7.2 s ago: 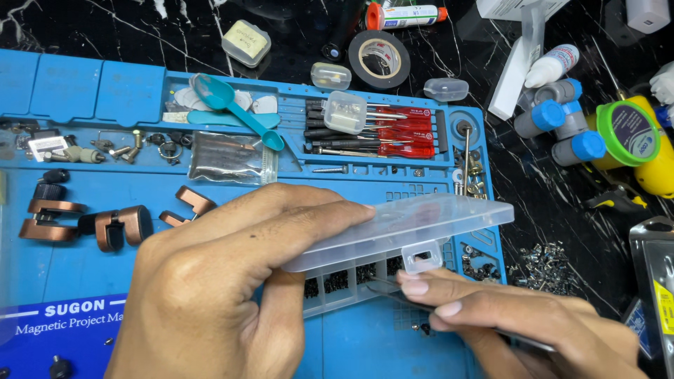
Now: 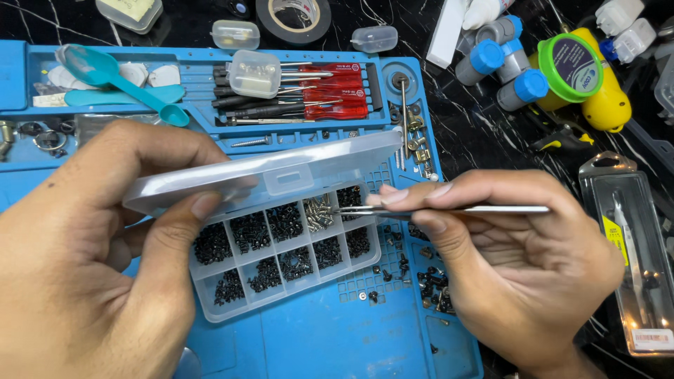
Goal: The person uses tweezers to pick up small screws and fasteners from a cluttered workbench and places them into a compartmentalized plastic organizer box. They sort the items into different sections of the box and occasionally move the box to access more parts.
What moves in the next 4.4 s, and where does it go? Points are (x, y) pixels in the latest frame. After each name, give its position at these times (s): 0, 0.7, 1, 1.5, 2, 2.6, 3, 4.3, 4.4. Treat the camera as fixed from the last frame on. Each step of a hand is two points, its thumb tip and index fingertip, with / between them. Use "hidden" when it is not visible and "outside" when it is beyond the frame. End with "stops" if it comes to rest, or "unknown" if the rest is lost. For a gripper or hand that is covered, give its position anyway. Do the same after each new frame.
clear plastic organizer box with hinged lid: (279, 232) (291, 217) stops
curved metal tweezers: (442, 211) (443, 193) (431, 198) (423, 195) (399, 199) (389, 214) (387, 201) (386, 194) (393, 191)
left hand: (77, 365)/(95, 362) (169, 283)/(206, 285) (241, 226)/(269, 233) (272, 212)/(299, 220) (278, 236)/(281, 218) (267, 226)/(278, 222) (275, 230)/(278, 221) (266, 229)/(275, 226) (267, 229)/(274, 226)
right hand: (423, 214)/(444, 195) (440, 194)/(447, 175) (430, 192)/(441, 178) (421, 196)/(430, 176) (373, 201)/(387, 183) (358, 219)/(367, 202) (361, 203)/(371, 194) (365, 196)/(379, 187) (374, 191)/(391, 179)

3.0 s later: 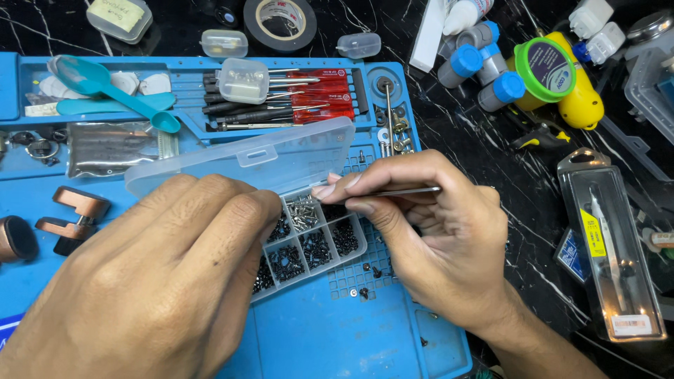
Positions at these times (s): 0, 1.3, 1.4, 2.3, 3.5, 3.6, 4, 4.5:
left hand: (267, 225)/(269, 217) (258, 225)/(267, 221) (259, 225)/(265, 221) (255, 229)/(264, 225) (251, 227)/(260, 229) (251, 227)/(260, 229) (250, 228)/(258, 229) (241, 228)/(255, 233)
right hand: (350, 196)/(358, 187) (353, 190)/(366, 180) (362, 185)/(377, 173) (354, 191)/(363, 179) (358, 191)/(374, 175) (359, 191)/(375, 173) (353, 189)/(366, 178) (361, 193)/(374, 172)

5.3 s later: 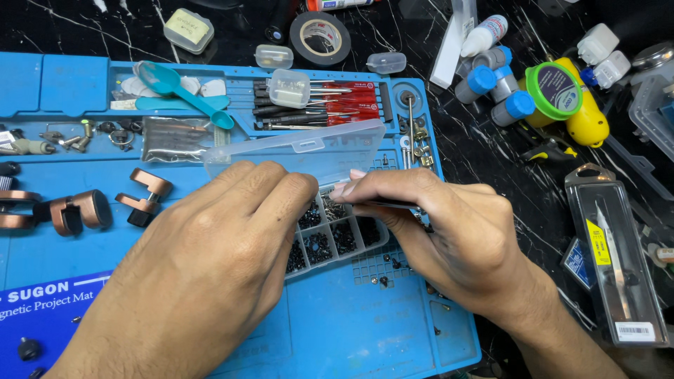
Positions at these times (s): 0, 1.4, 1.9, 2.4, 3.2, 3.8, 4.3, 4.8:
curved metal tweezers: (374, 203) (416, 256) (475, 217) (449, 229) (498, 258) (485, 272) (498, 323) (493, 288)
small black screw: hidden (343, 299) (366, 347) (366, 347) hidden hidden hidden hidden
left hand: (285, 211)/(300, 216) (279, 304)/(294, 290) (299, 304)/(308, 282) (340, 327)/(312, 327) (389, 313)/(393, 291) (430, 330)/(417, 295) (438, 329)/(431, 336) (462, 331)/(454, 316)
right hand: (354, 206)/(352, 187) (409, 263)/(419, 243) (469, 215)/(489, 192) (442, 232)/(457, 210) (492, 261)/(504, 242) (484, 281)/(493, 262) (481, 338)/(483, 316) (469, 299)/(511, 233)

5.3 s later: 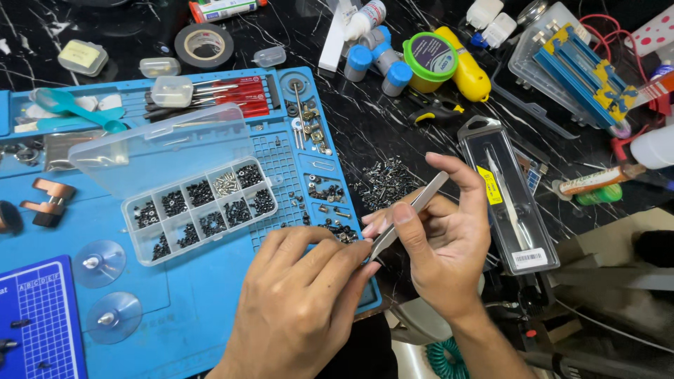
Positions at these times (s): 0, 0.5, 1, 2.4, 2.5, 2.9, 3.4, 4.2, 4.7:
curved metal tweezers: (409, 214) (419, 210) (443, 203) (466, 173) (464, 172) (461, 171) (461, 197) outside outside
left hand: (378, 262)/(367, 246) (381, 230)/(384, 202) (375, 225)/(392, 217) (345, 181)/(360, 168) (344, 190)/(361, 174) (342, 199)/(363, 179) (321, 210)/(276, 250) (666, 283)/outside outside
right hand: (399, 203)/(428, 159) (418, 210)/(442, 202) (433, 207)/(428, 207) (477, 167)/(463, 165) (476, 166)/(461, 164) (474, 163)/(459, 163) (486, 198)/(463, 197) outside outside

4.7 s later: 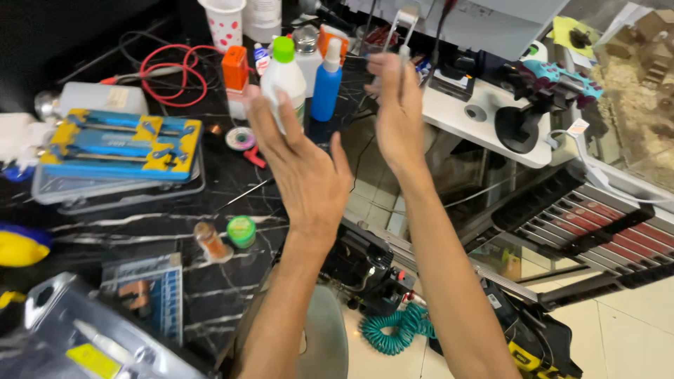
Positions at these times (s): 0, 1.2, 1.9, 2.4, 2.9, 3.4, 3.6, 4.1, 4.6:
curved metal tweezers: (402, 72) (340, 93) (383, 137) (390, 140) (384, 161) (377, 170) (373, 171) (300, 216) hidden
black precision screwdriver with blue cap: (259, 185) (259, 185) (314, 153) (336, 193) (325, 252) (311, 301) (306, 304) outside hidden
left hand: (334, 129)/(281, 98) (276, 145)/(243, 133) (324, 177)/(315, 148) (340, 215)/(354, 200) (332, 254)/(357, 238) (324, 294)/(333, 265) (321, 296)/(329, 268) outside/(247, 343) unknown
right hand: (390, 65)/(369, 60) (303, 120)/(313, 92) (343, 155)/(388, 157) (350, 145)/(393, 161) (335, 181)/(388, 196) (314, 212)/(387, 204) (309, 213)/(382, 206) (219, 275)/(327, 260) unknown

